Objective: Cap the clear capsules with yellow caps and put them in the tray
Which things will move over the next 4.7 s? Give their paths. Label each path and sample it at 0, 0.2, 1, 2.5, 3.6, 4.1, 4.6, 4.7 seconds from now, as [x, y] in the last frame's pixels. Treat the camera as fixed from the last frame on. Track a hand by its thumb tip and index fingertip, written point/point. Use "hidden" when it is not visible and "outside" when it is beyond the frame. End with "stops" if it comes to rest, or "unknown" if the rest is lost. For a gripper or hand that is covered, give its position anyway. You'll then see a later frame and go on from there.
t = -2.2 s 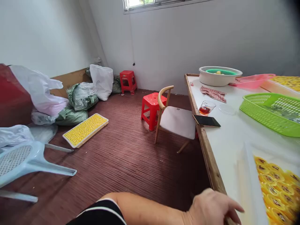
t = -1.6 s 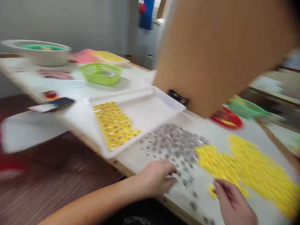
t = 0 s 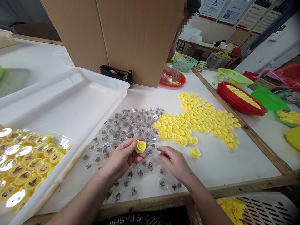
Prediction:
yellow cap: [141, 147] [144, 150] [145, 148] [144, 149] [62, 136] [65, 146] stops
clear printed capsule: hidden [157, 150] [147, 147] [144, 149] [62, 136] [65, 145] stops
left hand: [139, 142]/[143, 141] [142, 146]/[146, 144] [144, 149]/[146, 142] [148, 151]/[146, 147] [62, 138]/[70, 132] [58, 146]/[70, 140] unknown
right hand: [160, 155]/[157, 152] [159, 151]/[158, 144] [151, 152]/[148, 141] [149, 153]/[148, 144] unknown

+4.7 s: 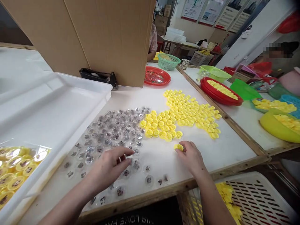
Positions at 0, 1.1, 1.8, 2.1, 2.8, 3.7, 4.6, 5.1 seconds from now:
yellow cap: [179, 148] [112, 146] [111, 149] [115, 150] [113, 155] stops
clear printed capsule: hidden [131, 148] [126, 149] [126, 149] [125, 154] stops
left hand: [133, 157]/[135, 154] [119, 143]/[125, 140] [123, 147]/[127, 142] [123, 146]/[128, 142] [122, 145]/[128, 154] [122, 151]/[131, 154] [122, 150]/[125, 152] [122, 150]/[126, 151]
right hand: [179, 149]/[180, 145] [132, 149]/[132, 154] [126, 153]/[126, 148] [131, 152]/[125, 145] [123, 161]/[120, 150] [129, 156]/[126, 148] [130, 156]/[121, 152] [130, 157]/[121, 150]

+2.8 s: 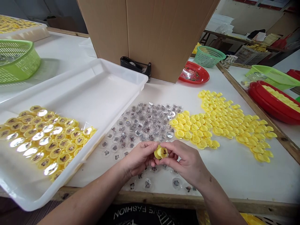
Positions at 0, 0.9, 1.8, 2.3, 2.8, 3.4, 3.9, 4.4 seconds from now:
left hand: [160, 142]/[164, 152] [161, 148]/[167, 153] [160, 147]/[162, 150] [160, 147]/[161, 149] [160, 146]/[162, 149] [161, 148]/[162, 146] [161, 147]/[162, 151] [161, 148]/[163, 152]
right hand: [161, 159]/[159, 147] [168, 156]/[164, 147] [170, 157]/[162, 150] [167, 156]/[161, 148] [165, 156]/[163, 148] [167, 155]/[163, 144] [169, 156]/[162, 151] [168, 157]/[161, 153]

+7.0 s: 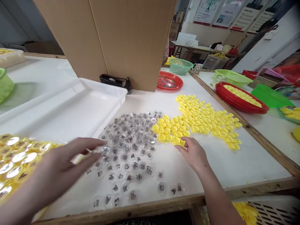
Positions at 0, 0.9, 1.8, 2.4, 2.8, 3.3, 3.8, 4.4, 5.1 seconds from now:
yellow cap: [177, 141] [131, 150] [134, 153] [140, 158] [139, 160] [139, 158] [139, 158] [136, 158] [140, 158]
clear printed capsule: hidden hidden [154, 159] [145, 159] [141, 159] [142, 157] [141, 157] [137, 158] [141, 159]
right hand: [178, 144]/[180, 140] [154, 159]/[146, 154] [158, 162]/[157, 155] [148, 164]/[146, 156] [143, 164]/[138, 157] [144, 161]/[141, 155] [143, 162]/[141, 154] [142, 161]/[136, 155] [142, 162]/[142, 159]

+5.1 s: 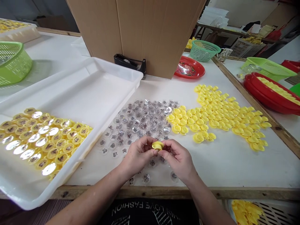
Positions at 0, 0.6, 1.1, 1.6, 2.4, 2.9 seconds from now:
yellow cap: [157, 146] [92, 104] [94, 124] hidden hidden hidden
clear printed capsule: [158, 146] [92, 104] [94, 123] hidden hidden hidden
yellow cap: [198, 138] [198, 138] [198, 138] [197, 137] [171, 148] [153, 136]
left hand: [160, 150]/[157, 144] [94, 108]/[94, 102] [94, 125]/[97, 121] [91, 112]/[96, 111] [171, 145]/[170, 141] [150, 131]/[154, 130]
right hand: [159, 150]/[159, 146] [174, 145]/[175, 134] [147, 107]/[149, 98] [203, 142]/[204, 139] [174, 152]/[177, 148] [170, 153]/[168, 150]

